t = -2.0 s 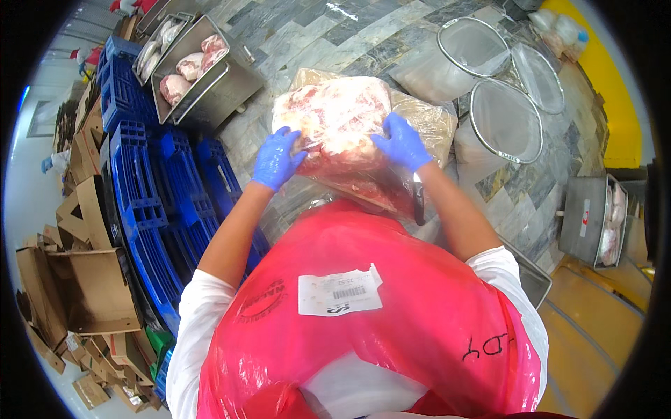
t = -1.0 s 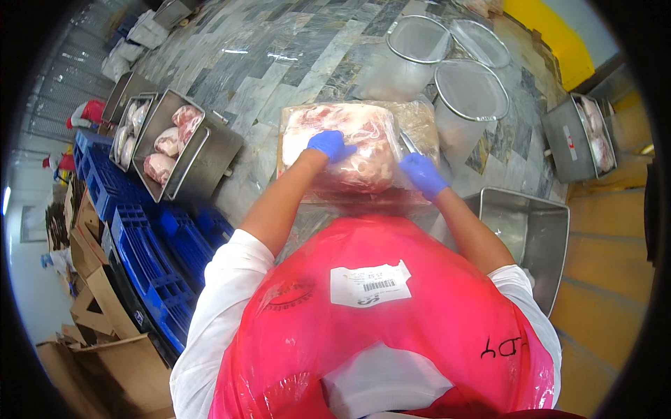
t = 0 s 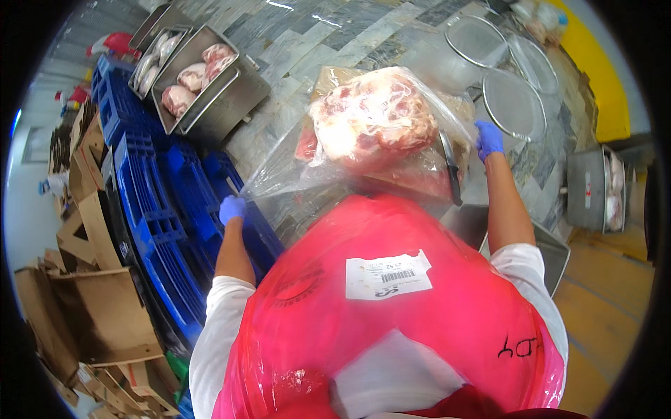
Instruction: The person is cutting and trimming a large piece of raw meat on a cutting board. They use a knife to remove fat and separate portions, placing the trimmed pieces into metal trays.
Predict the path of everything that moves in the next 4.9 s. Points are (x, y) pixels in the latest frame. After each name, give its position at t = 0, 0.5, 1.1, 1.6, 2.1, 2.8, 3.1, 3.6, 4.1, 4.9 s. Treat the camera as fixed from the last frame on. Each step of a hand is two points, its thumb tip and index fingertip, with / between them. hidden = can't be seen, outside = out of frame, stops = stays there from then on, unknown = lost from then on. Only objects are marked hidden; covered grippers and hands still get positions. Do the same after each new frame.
large raw pork leg: (373, 118) (367, 119) (367, 123) (372, 122) (378, 125) (370, 125) (368, 129) (332, 128) (406, 113) (374, 122)
clear plastic meat wrap: (346, 141) (360, 129) (358, 138) (373, 144) (379, 139) (370, 133) (367, 136) (329, 137) (378, 127) (322, 161)
left hand: (235, 202)/(233, 204) (304, 139)/(288, 121) (308, 163)/(306, 166) (351, 172)/(345, 177) (347, 145)/(341, 141) (342, 137)/(356, 136) (337, 137)/(353, 137) (295, 110)/(308, 120) (318, 122)/(316, 126) (244, 188)/(250, 192)
right hand: (472, 121)/(470, 122) (433, 102)/(449, 87) (397, 117)/(420, 83) (397, 152)/(407, 117) (393, 155)/(416, 116) (387, 143)/(411, 105) (391, 124)/(408, 102) (374, 128)/(368, 126) (425, 112)/(429, 106) (399, 114)/(407, 97)

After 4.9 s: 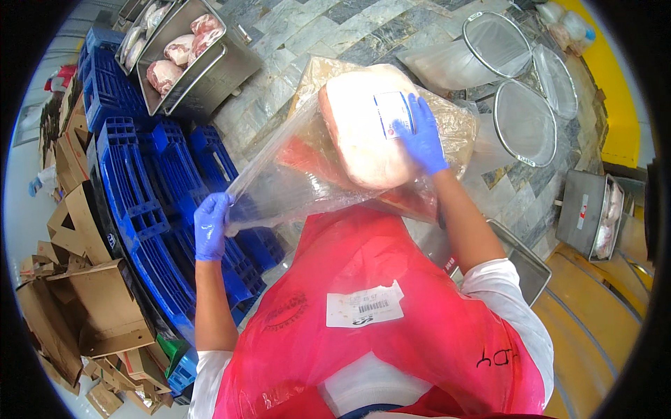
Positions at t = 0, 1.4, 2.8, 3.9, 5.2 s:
large raw pork leg: (372, 126) (369, 123) (355, 150) (379, 126) (379, 126)
clear plastic meat wrap: (309, 168) (342, 136) (334, 166) (270, 177) (321, 177)
left hand: (225, 194)/(231, 198) (300, 129)/(304, 130) (294, 158)/(289, 172) (199, 188)/(202, 204) (242, 158)/(250, 146)
right hand: (402, 119)/(415, 99) (393, 121)/(411, 104) (372, 128)/(378, 107) (329, 179)/(316, 168) (401, 217)/(399, 220)

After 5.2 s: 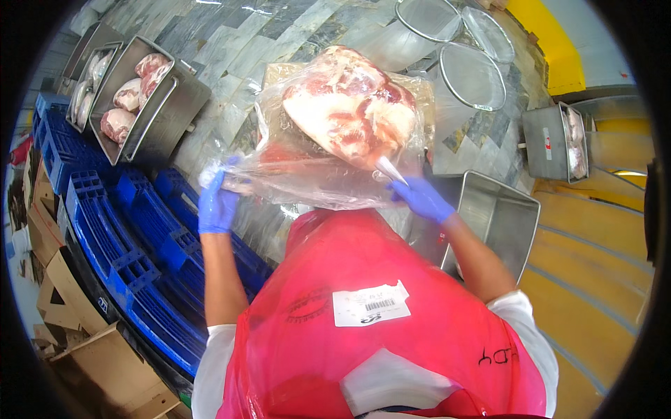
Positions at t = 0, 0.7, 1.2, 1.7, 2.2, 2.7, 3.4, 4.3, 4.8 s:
large raw pork leg: (351, 107) (351, 107) (346, 110) (342, 124) (344, 117) (336, 119) (338, 123) (349, 98) (356, 108)
clear plastic meat wrap: (306, 168) (338, 132) (348, 148) (322, 147) (273, 146) (319, 160) (314, 162) (260, 155) (279, 177)
left hand: (224, 170)/(228, 158) (316, 148)/(320, 145) (295, 136)/(303, 130) (282, 108)/(283, 106) (165, 155)/(177, 149) (302, 144)/(298, 142) (283, 134)/(295, 123) (158, 185)/(177, 173) (186, 198)/(198, 192)
right hand: (392, 183)/(389, 190) (327, 173)/(330, 162) (414, 157)/(413, 154) (386, 137)/(384, 139) (392, 157)/(395, 146) (361, 154)/(362, 110) (367, 133)/(387, 106) (374, 112)/(378, 85) (381, 187)/(387, 181)

